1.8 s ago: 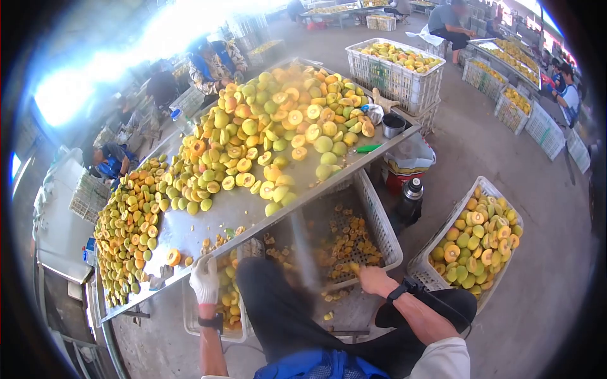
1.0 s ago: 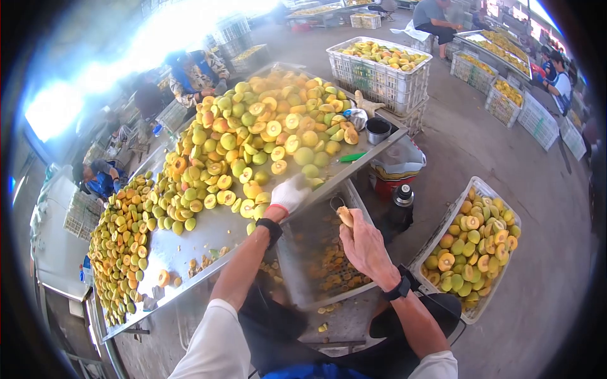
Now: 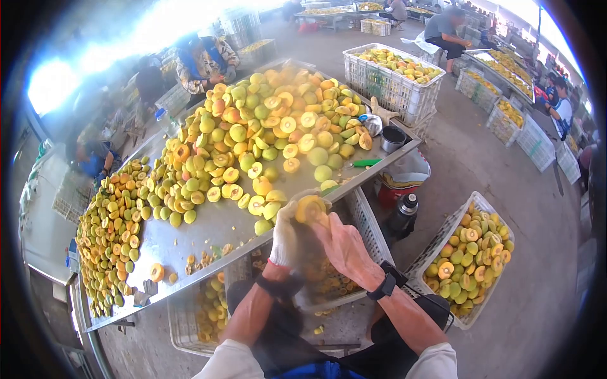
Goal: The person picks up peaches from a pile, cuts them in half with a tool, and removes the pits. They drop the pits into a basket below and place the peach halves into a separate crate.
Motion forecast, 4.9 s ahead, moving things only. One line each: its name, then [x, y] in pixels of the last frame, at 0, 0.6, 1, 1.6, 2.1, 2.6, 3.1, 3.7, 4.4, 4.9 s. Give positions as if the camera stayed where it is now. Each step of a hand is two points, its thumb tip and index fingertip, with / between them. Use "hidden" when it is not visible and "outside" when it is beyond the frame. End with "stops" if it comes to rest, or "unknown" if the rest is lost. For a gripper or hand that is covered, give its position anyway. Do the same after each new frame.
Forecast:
pitting tool with yellowish handle: [321, 221] [319, 227] [312, 237] [322, 239] [327, 239] [328, 230] [346, 228] [337, 230] [353, 220] [348, 220]
yellow peach half: [310, 209] [315, 215] [314, 223] [322, 224] [328, 221] [326, 214] [281, 210] hidden hidden hidden
green-yellow peach half: [318, 156] [318, 156] [318, 156] [318, 156] [318, 156] [318, 156] [318, 156] [318, 156] [320, 158] [316, 203]
left hand: [293, 201]/[314, 191] [295, 191]/[324, 202] [305, 201]/[324, 220] [318, 201]/[332, 222] [318, 196]/[338, 220] [307, 190]/[334, 204] [261, 187]/[289, 193] [215, 238]/[214, 235] [316, 161]/[328, 151] [320, 213]/[319, 184]
right hand: [316, 229]/[325, 227] [315, 236]/[318, 236] [313, 242]/[324, 261] [320, 240]/[335, 262] [326, 238]/[336, 261] [317, 239]/[323, 244] [338, 232]/[345, 235] [334, 238]/[348, 242] [351, 227]/[365, 228] [343, 227]/[354, 230]

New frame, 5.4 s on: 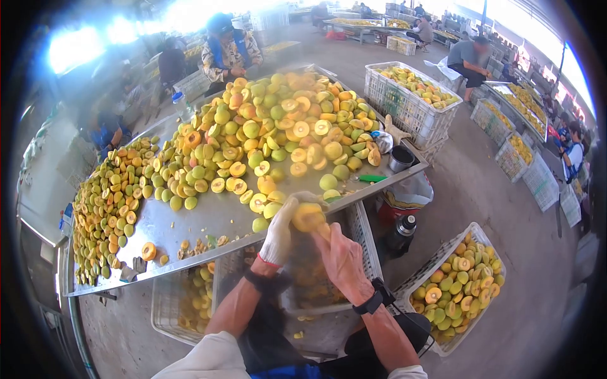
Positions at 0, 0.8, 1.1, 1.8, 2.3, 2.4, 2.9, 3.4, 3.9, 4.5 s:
pitting tool with yellowish handle: [323, 230] [344, 219] [330, 220] [327, 229] [323, 228] [318, 232] [314, 245] [311, 250] [319, 243] [326, 257]
green-yellow peach half: [307, 217] [323, 217] [319, 229] [313, 216] [314, 218] [311, 220] [312, 232] [314, 239] [285, 204] hidden
left hand: [289, 197]/[313, 197] [309, 222]/[326, 194] [316, 211]/[326, 214] [294, 199]/[317, 198] [297, 202]/[316, 201] [297, 202]/[318, 203] [303, 213]/[321, 222] [315, 217]/[331, 233] [273, 190]/[292, 185] [177, 261]/[172, 254]
right hand: [315, 235]/[329, 238] [332, 220]/[339, 216] [335, 226]/[343, 214] [324, 236]/[332, 238] [318, 234]/[325, 237] [315, 236]/[321, 237] [308, 253]/[307, 249] [312, 253]/[323, 279] [318, 254]/[330, 254] [330, 269]/[343, 270]

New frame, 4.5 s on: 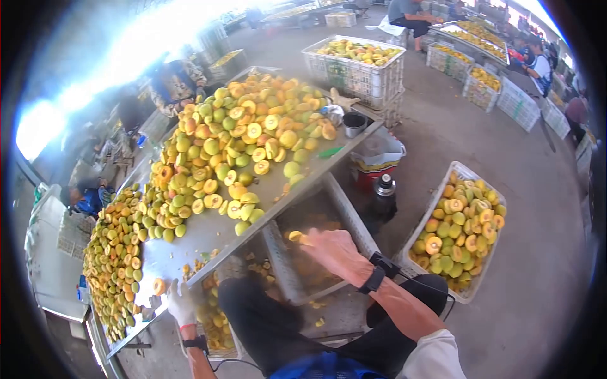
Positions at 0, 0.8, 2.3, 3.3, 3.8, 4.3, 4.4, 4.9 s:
pitting tool with yellowish handle: [297, 237] [306, 245] [335, 271] [283, 207] [282, 217] [279, 221] [281, 218] [299, 221]
yellow peach half: hidden hidden [232, 190] [269, 199] [271, 204] [276, 206] [277, 203] [208, 208]
left hand: [179, 284]/[174, 280] [243, 171]/[242, 173] [233, 185]/[237, 178] [249, 187]/[273, 186] [250, 190]/[277, 197] [256, 180]/[285, 191] [258, 181]/[282, 189] [193, 192]/[212, 186]
right hand: [303, 247]/[317, 244] [311, 256]/[320, 255] [336, 276]/[340, 272] [279, 215]/[289, 215] [278, 228]/[285, 233] [277, 217]/[291, 242] [278, 218]/[291, 242] [305, 234]/[321, 234]

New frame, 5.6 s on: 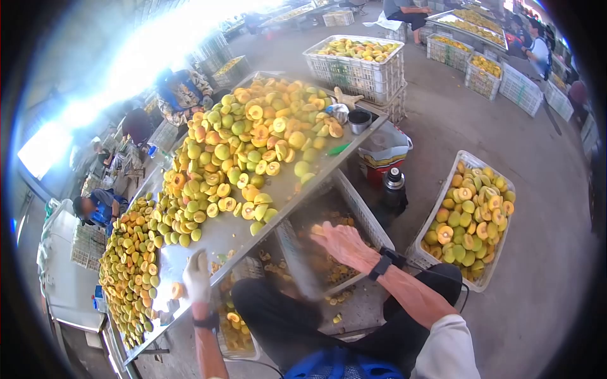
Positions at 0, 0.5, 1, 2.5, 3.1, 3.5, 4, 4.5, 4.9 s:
pitting tool with yellowish handle: [318, 230] [318, 214] [329, 205] [293, 203] [293, 214] [296, 213] [295, 221] [324, 231] [349, 258]
orange-yellow peach half: hidden hidden [298, 145] [281, 192] [287, 198] [294, 199] [286, 197] [202, 265] hidden
left hand: [201, 258]/[201, 253] [285, 156]/[281, 152] [297, 151]/[298, 136] [260, 182]/[284, 180] [271, 183]/[294, 188] [276, 179]/[296, 185] [271, 186]/[291, 186] [189, 254]/[199, 250] [215, 270]/[215, 267]
right hand: [314, 237]/[329, 237] [318, 219]/[331, 216] [328, 212]/[341, 209] [288, 209]/[292, 209] [290, 216]/[303, 237] [292, 214]/[307, 236] [299, 233]/[308, 237] [328, 243]/[340, 242] [355, 269]/[356, 267]

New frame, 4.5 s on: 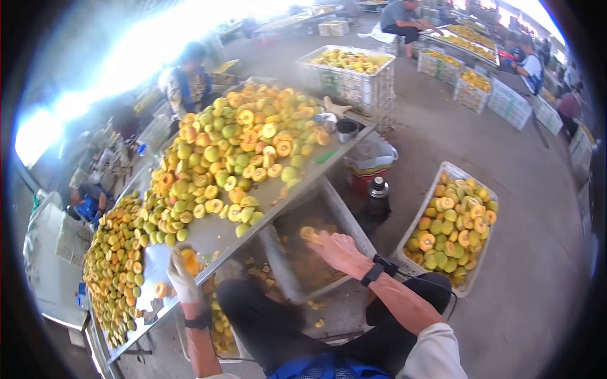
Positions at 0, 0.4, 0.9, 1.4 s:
pitting tool with yellowish handle: [308, 234] [332, 262] [328, 267] [315, 216]
left hand: [177, 250]/[187, 248] [201, 269]/[201, 266] [262, 160]/[262, 161] [283, 140]/[284, 130]
right hand: [312, 246]/[324, 245] [338, 273]/[339, 271] [327, 270]/[333, 266] [315, 223]/[322, 218]

